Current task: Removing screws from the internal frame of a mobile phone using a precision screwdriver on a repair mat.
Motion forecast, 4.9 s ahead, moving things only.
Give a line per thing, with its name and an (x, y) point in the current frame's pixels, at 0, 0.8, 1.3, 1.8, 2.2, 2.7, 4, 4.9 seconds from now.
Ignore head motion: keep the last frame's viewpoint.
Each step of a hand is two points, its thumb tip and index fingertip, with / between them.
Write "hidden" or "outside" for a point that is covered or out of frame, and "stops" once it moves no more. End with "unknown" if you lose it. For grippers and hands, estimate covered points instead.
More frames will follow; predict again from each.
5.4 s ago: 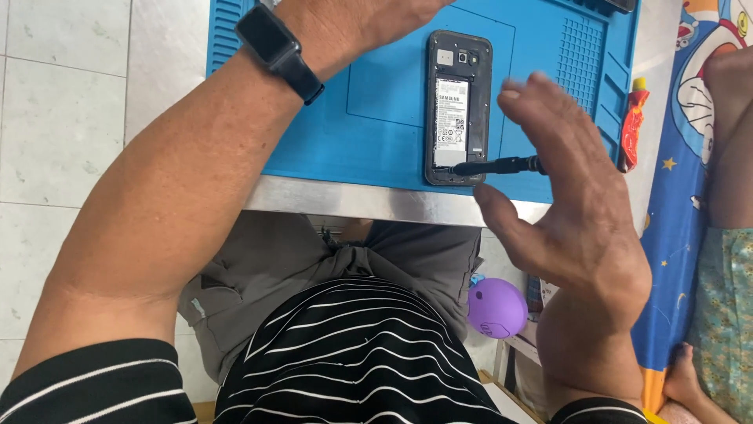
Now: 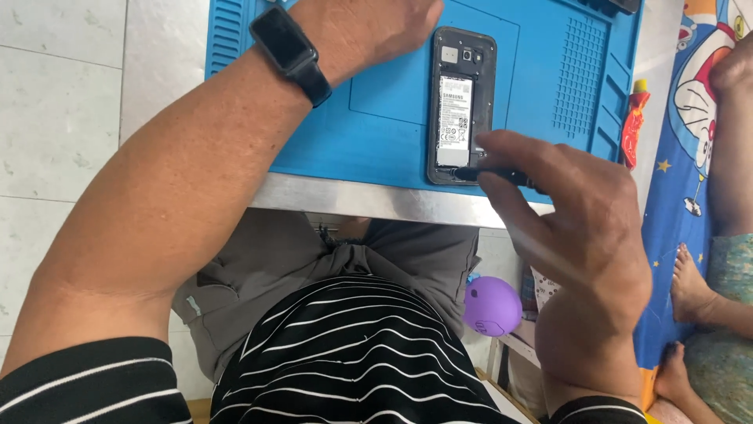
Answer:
black precision screwdriver: (508, 177) (508, 175) (510, 170) (712, 115) (618, 38) (555, 32) (522, 57) (500, 28)
right hand: (488, 174)/(485, 140) (499, 186)/(504, 124) (481, 159)/(497, 124) outside (639, 17)/outside (559, 8)/outside (523, 39)/(535, 2) (498, 49)/outside

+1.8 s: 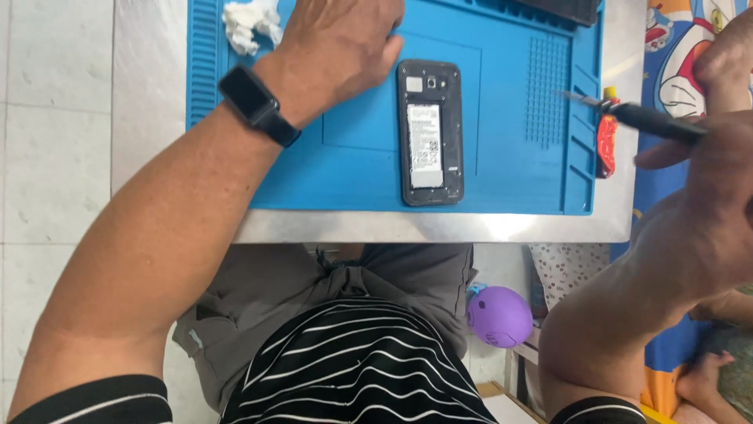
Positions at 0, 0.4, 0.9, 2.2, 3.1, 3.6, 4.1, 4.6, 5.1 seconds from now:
black precision screwdriver: (653, 122) (564, 55) (505, 55) (477, 80) (444, 60) (446, 54) (452, 65) (449, 74) (453, 73)
right hand: (734, 91)/(703, 64) (582, 34)/outside (507, 32)/outside (477, 63)/(480, 31) (448, 77)/(408, 11) (424, 71)/outside (423, 51)/(435, 15) (437, 43)/(435, 23) (431, 75)/(451, 44)

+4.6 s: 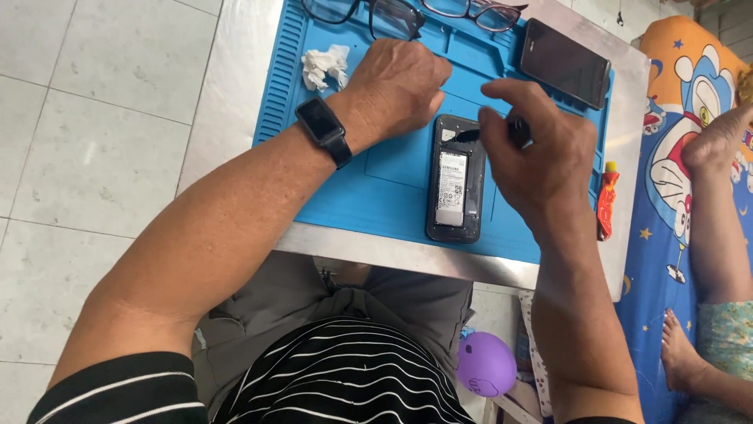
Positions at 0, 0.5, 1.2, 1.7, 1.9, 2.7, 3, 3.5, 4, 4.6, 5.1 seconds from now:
right hand: (485, 107)/(487, 92) (476, 131)/(498, 110) (481, 110)/(490, 88) (484, 120)/(487, 95) (490, 126)/(493, 86) (495, 121)/(492, 76) (497, 128)/(485, 87) (493, 109)/(489, 86) (488, 132)/(491, 72) (476, 135)/(494, 109) (469, 127)/(510, 134)

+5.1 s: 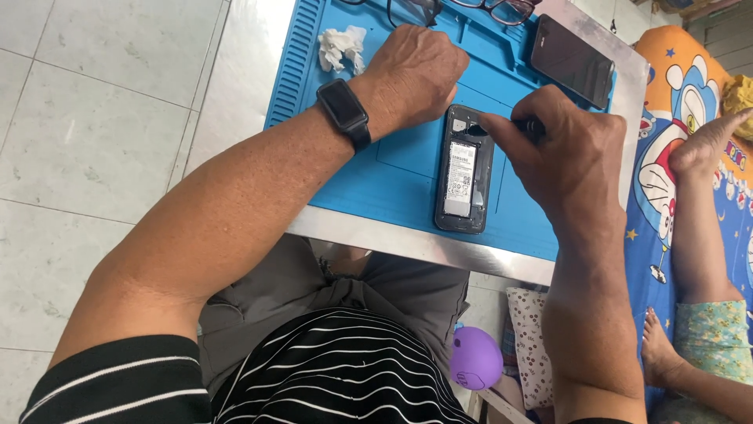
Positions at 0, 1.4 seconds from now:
black precision screwdriver: (504, 128) (522, 115)
right hand: (481, 117)/(522, 126) (505, 106)/(519, 112)

